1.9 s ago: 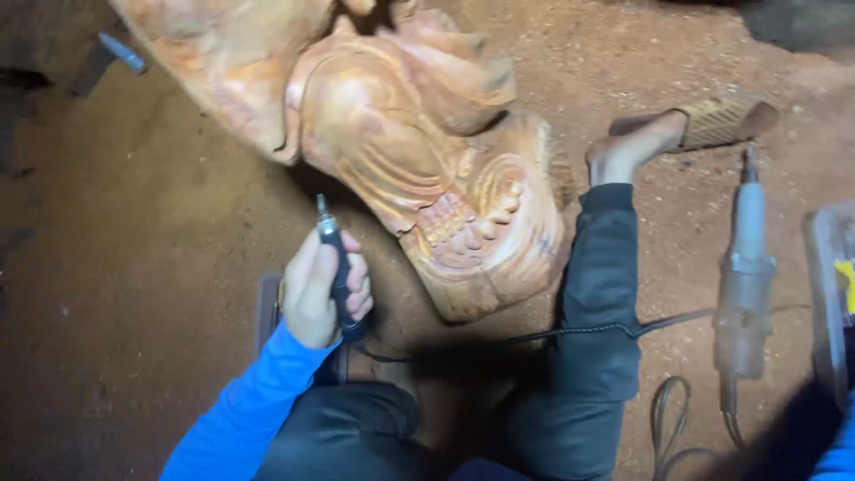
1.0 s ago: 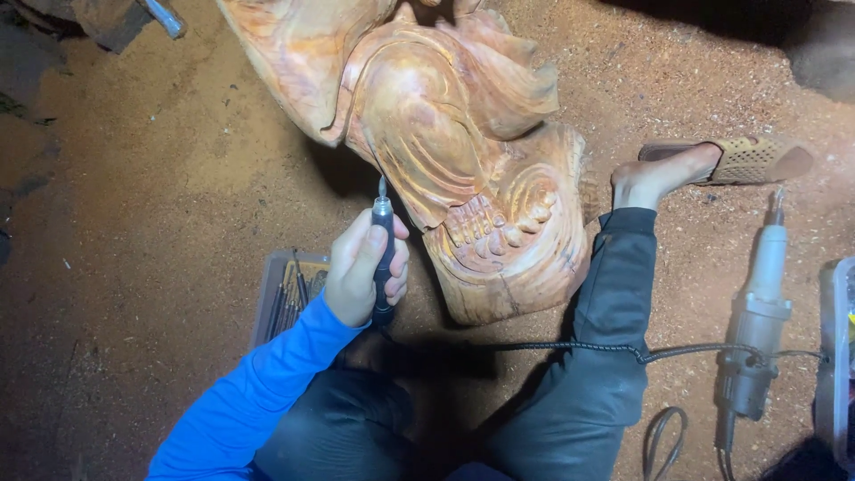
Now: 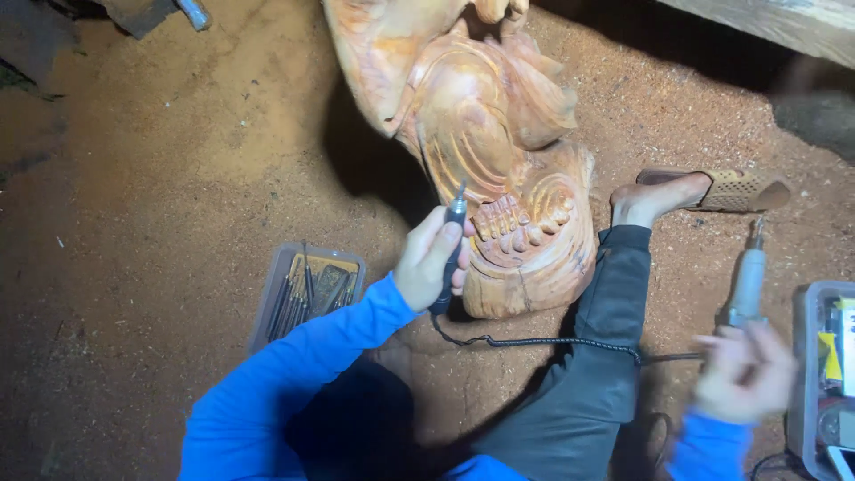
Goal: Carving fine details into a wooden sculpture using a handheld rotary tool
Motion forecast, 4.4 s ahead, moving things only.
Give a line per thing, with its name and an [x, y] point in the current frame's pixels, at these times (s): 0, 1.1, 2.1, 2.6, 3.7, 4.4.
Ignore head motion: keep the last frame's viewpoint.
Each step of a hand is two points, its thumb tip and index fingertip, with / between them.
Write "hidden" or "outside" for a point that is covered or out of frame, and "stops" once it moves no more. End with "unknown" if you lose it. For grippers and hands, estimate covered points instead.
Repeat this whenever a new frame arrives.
black handheld rotary carving tool: [449, 250] [430, 169] [427, 173] [423, 179] [427, 169] [430, 162]
left hand: [458, 225]/[470, 233] [428, 151]/[424, 149] [427, 155]/[423, 153] [424, 160]/[426, 161] [425, 151]/[422, 150] [440, 142]/[435, 143]
right hand: [711, 330]/[702, 323] [421, 198]/[441, 146] [421, 198]/[439, 147] [419, 204]/[435, 153] [413, 199]/[430, 149] [421, 188]/[441, 138]

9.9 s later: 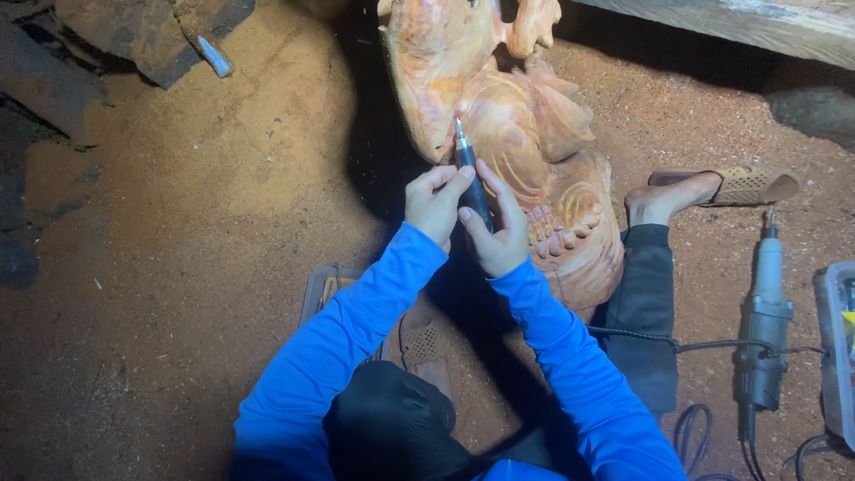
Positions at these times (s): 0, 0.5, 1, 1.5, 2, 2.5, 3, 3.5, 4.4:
black handheld rotary carving tool: [472, 180] [469, 187] [471, 196] [465, 206] [471, 210] [456, 227] [454, 218] [449, 219] [478, 267]
left hand: [474, 166]/[473, 172] [471, 168]/[471, 176] [467, 175]/[468, 184] [460, 188]/[462, 198] [468, 195]/[469, 196] [453, 186]/[463, 175] [453, 169]/[462, 172] [452, 171]/[457, 168] [484, 241]/[482, 249]
right hand: [463, 208]/[483, 163] [461, 211]/[480, 167] [463, 219]/[478, 174] [459, 227]/[471, 182] [460, 230]/[483, 189] [442, 254]/[465, 195] [439, 238]/[464, 182] [427, 244]/[458, 182] [462, 288]/[491, 246]

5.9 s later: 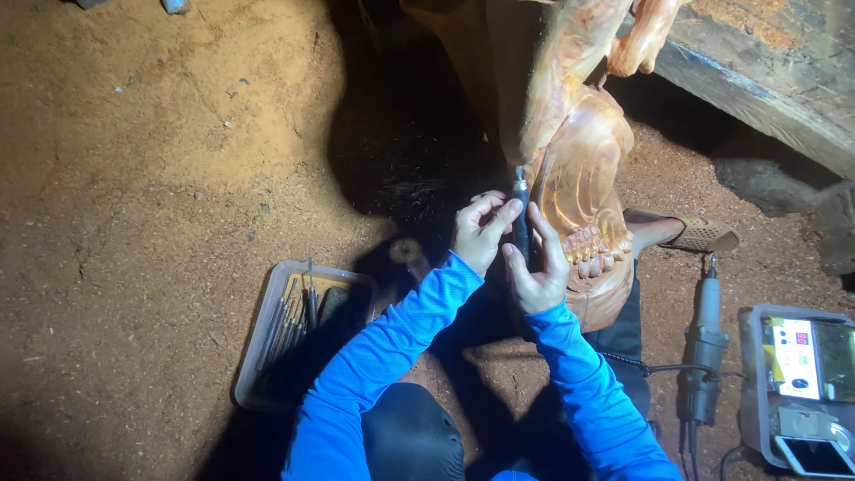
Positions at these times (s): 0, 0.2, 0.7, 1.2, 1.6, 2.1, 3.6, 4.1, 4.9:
black handheld rotary carving tool: [521, 228] [514, 226] [524, 224] [518, 224] [509, 229] [505, 230] [506, 263] [480, 260] [496, 225]
left hand: [521, 201]/[514, 209] [512, 200]/[510, 204] [522, 205]/[514, 212] [517, 205]/[508, 217] [515, 207]/[509, 215] [517, 207]/[508, 205] [511, 240]/[501, 246] [486, 238]/[479, 233] [509, 202]/[508, 199]
right hand: [507, 245]/[534, 207] [500, 242]/[526, 205] [509, 243]/[542, 209] [500, 242]/[536, 213] [493, 242]/[530, 216] [502, 251]/[543, 218] [494, 280]/[529, 245] [468, 278]/[510, 242] [481, 234]/[525, 204]

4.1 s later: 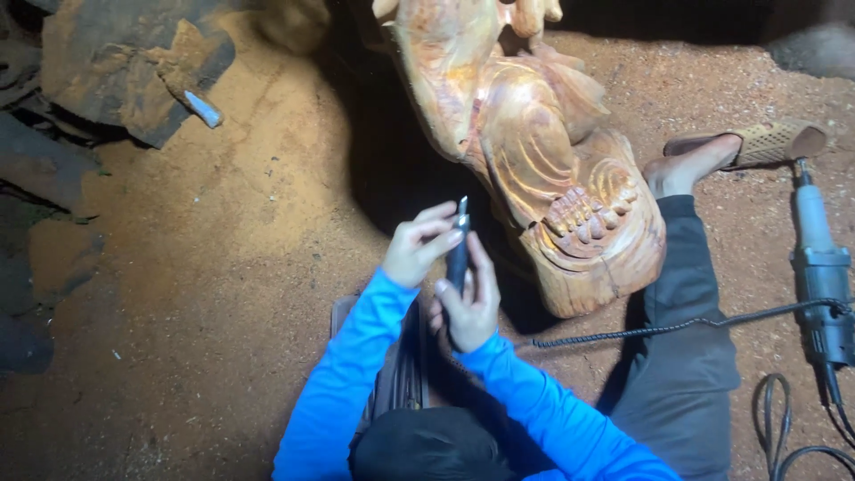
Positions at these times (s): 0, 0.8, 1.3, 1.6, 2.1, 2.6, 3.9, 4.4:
black handheld rotary carving tool: [457, 261] [462, 224] [472, 255] [462, 238] [462, 228] [465, 230] [466, 233] [471, 260]
left hand: [460, 237]/[457, 234] [468, 197]/[469, 195] [477, 236]/[479, 234] [466, 220]/[469, 213] [471, 207]/[474, 199] [473, 209]/[474, 202] [474, 214]/[474, 205] [484, 241]/[485, 233]
right hand: [441, 282]/[478, 236] [448, 237]/[482, 195] [465, 269]/[481, 242] [461, 246]/[442, 237] [464, 234]/[438, 233] [464, 236]/[440, 234] [464, 228]/[443, 228] [475, 261]/[453, 253]

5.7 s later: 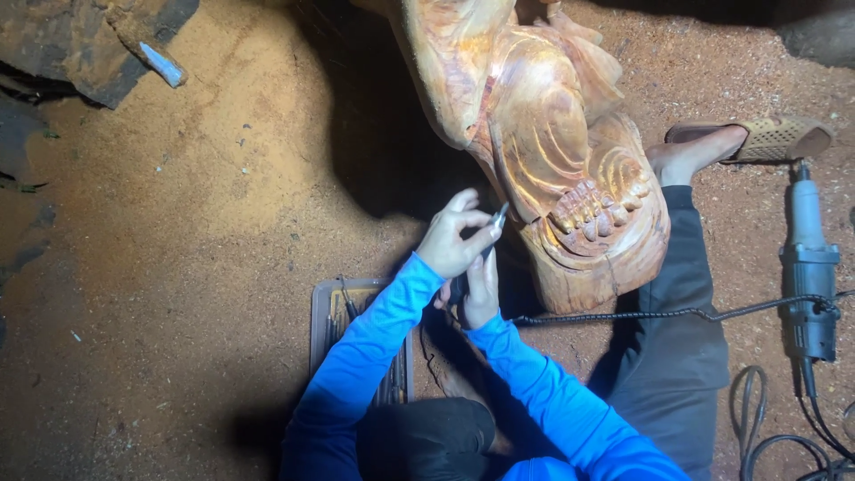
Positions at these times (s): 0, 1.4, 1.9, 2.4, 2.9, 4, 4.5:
black handheld rotary carving tool: [477, 254] [475, 222] [473, 216] [473, 215] [481, 247] [487, 264] [490, 253]
left hand: [496, 233]/[495, 225] [488, 199]/[489, 197] [486, 193]/[490, 192] [489, 189]/[491, 190] [497, 221]/[494, 219] [499, 240]/[497, 239] [501, 229]/[500, 224]
right hand: [480, 257]/[474, 225] [475, 230]/[457, 211] [475, 225]/[458, 205] [473, 222]/[455, 202] [484, 248]/[467, 231] [493, 267]/[475, 253] [491, 257]/[482, 239]

